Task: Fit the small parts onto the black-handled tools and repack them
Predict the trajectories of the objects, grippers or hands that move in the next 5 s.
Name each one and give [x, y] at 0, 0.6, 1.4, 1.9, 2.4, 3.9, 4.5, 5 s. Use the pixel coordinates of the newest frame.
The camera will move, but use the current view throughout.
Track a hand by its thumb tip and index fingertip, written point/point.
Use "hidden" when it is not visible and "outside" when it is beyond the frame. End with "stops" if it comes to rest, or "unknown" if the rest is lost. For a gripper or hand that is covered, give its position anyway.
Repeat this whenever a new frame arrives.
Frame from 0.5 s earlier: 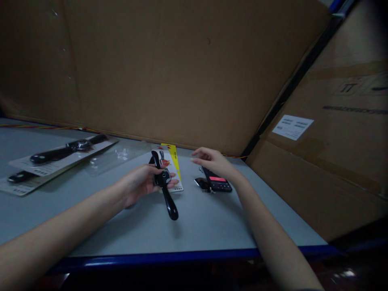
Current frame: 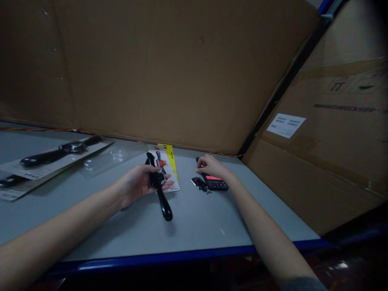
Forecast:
left hand: [162, 171]/[164, 167] [166, 174]/[171, 173] [165, 170]/[171, 171] stops
right hand: [196, 171]/[199, 168] [169, 173]/[165, 172] [163, 183]/[159, 182] [163, 181]/[158, 180] [162, 182]/[166, 182] [163, 176]/[162, 180] [164, 173]/[165, 184] [164, 173]/[166, 183]

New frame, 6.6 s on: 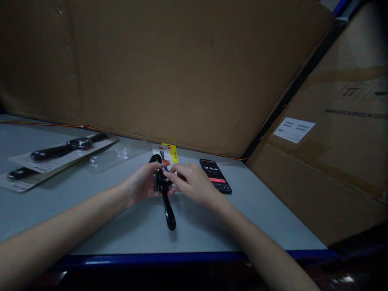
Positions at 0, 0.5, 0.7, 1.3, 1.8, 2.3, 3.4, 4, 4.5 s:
black-handled spokeshave: [162, 183] [162, 184] [162, 184] [164, 185] [163, 178] [158, 164] [177, 153] [164, 170] [152, 163]
clear plastic blister shell: [115, 156] [115, 156] [115, 156] [115, 156] [115, 156] [115, 156] [128, 131] [162, 173] [149, 167]
left hand: [170, 168]/[175, 169] [170, 168]/[175, 169] [170, 168]/[176, 168] [171, 170]/[176, 170] [170, 168]/[175, 166] [167, 159]/[166, 149] [130, 129]/[130, 133] [169, 161]/[172, 161] [157, 163]/[158, 157]
right hand: [168, 176]/[171, 181] [172, 181]/[164, 176] [171, 185]/[162, 178] [168, 180]/[172, 185] [172, 168]/[175, 175] [160, 183]/[156, 186] [174, 166]/[176, 171] [166, 171]/[170, 175] [191, 168]/[193, 166]

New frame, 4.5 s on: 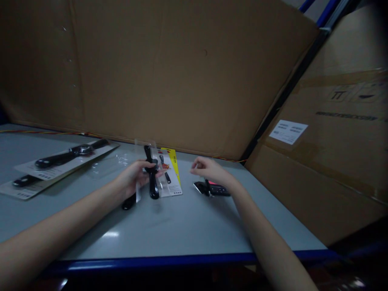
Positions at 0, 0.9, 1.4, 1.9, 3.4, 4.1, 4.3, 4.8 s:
black-handled spokeshave: [152, 168] [150, 171] [149, 169] [151, 171] [159, 191] [159, 191] [160, 191] [158, 195]
clear plastic blister shell: [150, 171] [150, 175] [149, 174] [151, 176] [151, 197] [151, 197] [151, 198] [148, 201]
yellow and white backing card: [168, 173] [168, 173] [169, 172] [187, 148] [219, 136] [225, 131] [218, 134] [199, 157]
left hand: [157, 168]/[158, 162] [158, 168]/[158, 162] [156, 167]/[154, 160] [159, 166]/[157, 161] [169, 192]/[175, 182] [164, 195]/[172, 184] [166, 194]/[172, 182] [170, 187]/[177, 183]
right hand: [190, 172]/[192, 170] [167, 187]/[182, 188] [168, 189]/[178, 184] [191, 161]/[186, 152] [209, 146]/[209, 145] [213, 145]/[214, 141] [209, 146]/[208, 143] [230, 139]/[227, 135]

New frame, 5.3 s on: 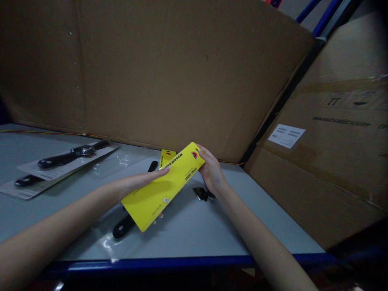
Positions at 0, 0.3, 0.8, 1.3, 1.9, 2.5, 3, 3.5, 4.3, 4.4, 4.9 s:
black-handled spokeshave: [124, 226] hidden hidden hidden hidden hidden hidden hidden [84, 160] [88, 161] [101, 163]
clear plastic blister shell: [114, 239] [107, 249] [106, 250] [106, 251] hidden hidden hidden hidden [95, 162] [98, 163] [109, 166]
clear plastic blister shell: [117, 162] [117, 162] [117, 162] [117, 162] [117, 162] [117, 162] hidden hidden hidden hidden [139, 151]
yellow and white backing card: [164, 186] [147, 202] [149, 191] [147, 204] hidden [130, 166] hidden [98, 165] [94, 163] [96, 164] [104, 169]
packaged black spokeshave: [82, 151] [82, 151] [82, 151] [82, 151] [82, 151] [82, 151] [82, 151] [82, 151] [79, 146] [74, 147] [74, 147]
left hand: [171, 169]/[177, 192] [173, 173]/[174, 190] [171, 173]/[175, 178] [172, 186]/[174, 187] [157, 155]/[158, 156] [151, 151]/[147, 149] [151, 153]/[152, 151] unknown
right hand: [198, 153]/[195, 146] [184, 162]/[182, 153] [184, 160]/[183, 161] [185, 161]/[185, 161] [166, 180]/[163, 186] [154, 201]/[154, 202] [158, 186]/[158, 196] [171, 170]/[168, 181] [180, 162]/[177, 171] [183, 161]/[183, 168] [184, 163]/[185, 168]

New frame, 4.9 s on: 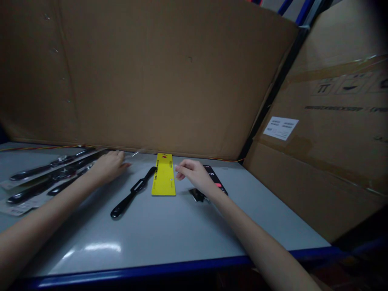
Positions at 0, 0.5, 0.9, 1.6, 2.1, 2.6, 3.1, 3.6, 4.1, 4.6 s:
black-handled spokeshave: [138, 187] [138, 187] [138, 187] [138, 187] [136, 186] [139, 187] [146, 180] [154, 186] [148, 185] [150, 187]
clear plastic blister shell: [127, 159] [133, 153] [121, 172] [115, 175] [110, 177] stops
slotted steel blade: [195, 194] [195, 194] [195, 194] [195, 194] [191, 196] [188, 198] [186, 199] [187, 200] stops
small black cap plate: [199, 196] [199, 196] [199, 196] [197, 194] [195, 193] [192, 194] [190, 194] [189, 195] [175, 180] [169, 179]
left hand: [132, 164]/[125, 160] [131, 142]/[139, 142] [131, 153]/[136, 158] [140, 171]/[132, 167] [154, 185]/[140, 185] [151, 189]/[142, 186] [159, 179]/[156, 172] [167, 180]/[165, 180] [160, 180]/[160, 180] [160, 183]/[163, 183]
right hand: [176, 167]/[177, 172] [177, 176]/[177, 178] [192, 186]/[195, 181] [200, 205]/[197, 188] [195, 206]/[194, 192] [193, 208]/[191, 194] [190, 211]/[186, 193] [192, 210]/[185, 192] [179, 181]/[180, 174] [171, 181]/[176, 176]

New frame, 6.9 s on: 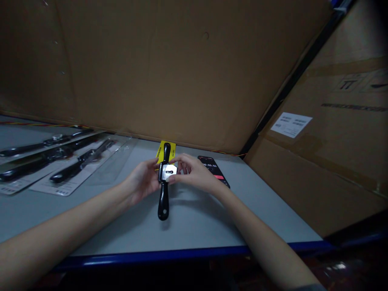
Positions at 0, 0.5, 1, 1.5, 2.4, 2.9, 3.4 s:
slotted steel blade: [169, 172] [168, 171] [161, 172] [161, 173] [162, 174] [163, 171] hidden
small black cap plate: [175, 169] [175, 169] [175, 169] [179, 167] [178, 163] [177, 157] [165, 170]
right hand: [169, 182]/[171, 166] [170, 180]/[171, 169] [207, 191]/[203, 180] [175, 173]/[175, 168] [177, 168]/[173, 161] [174, 164]/[176, 154] [164, 179]/[164, 166]

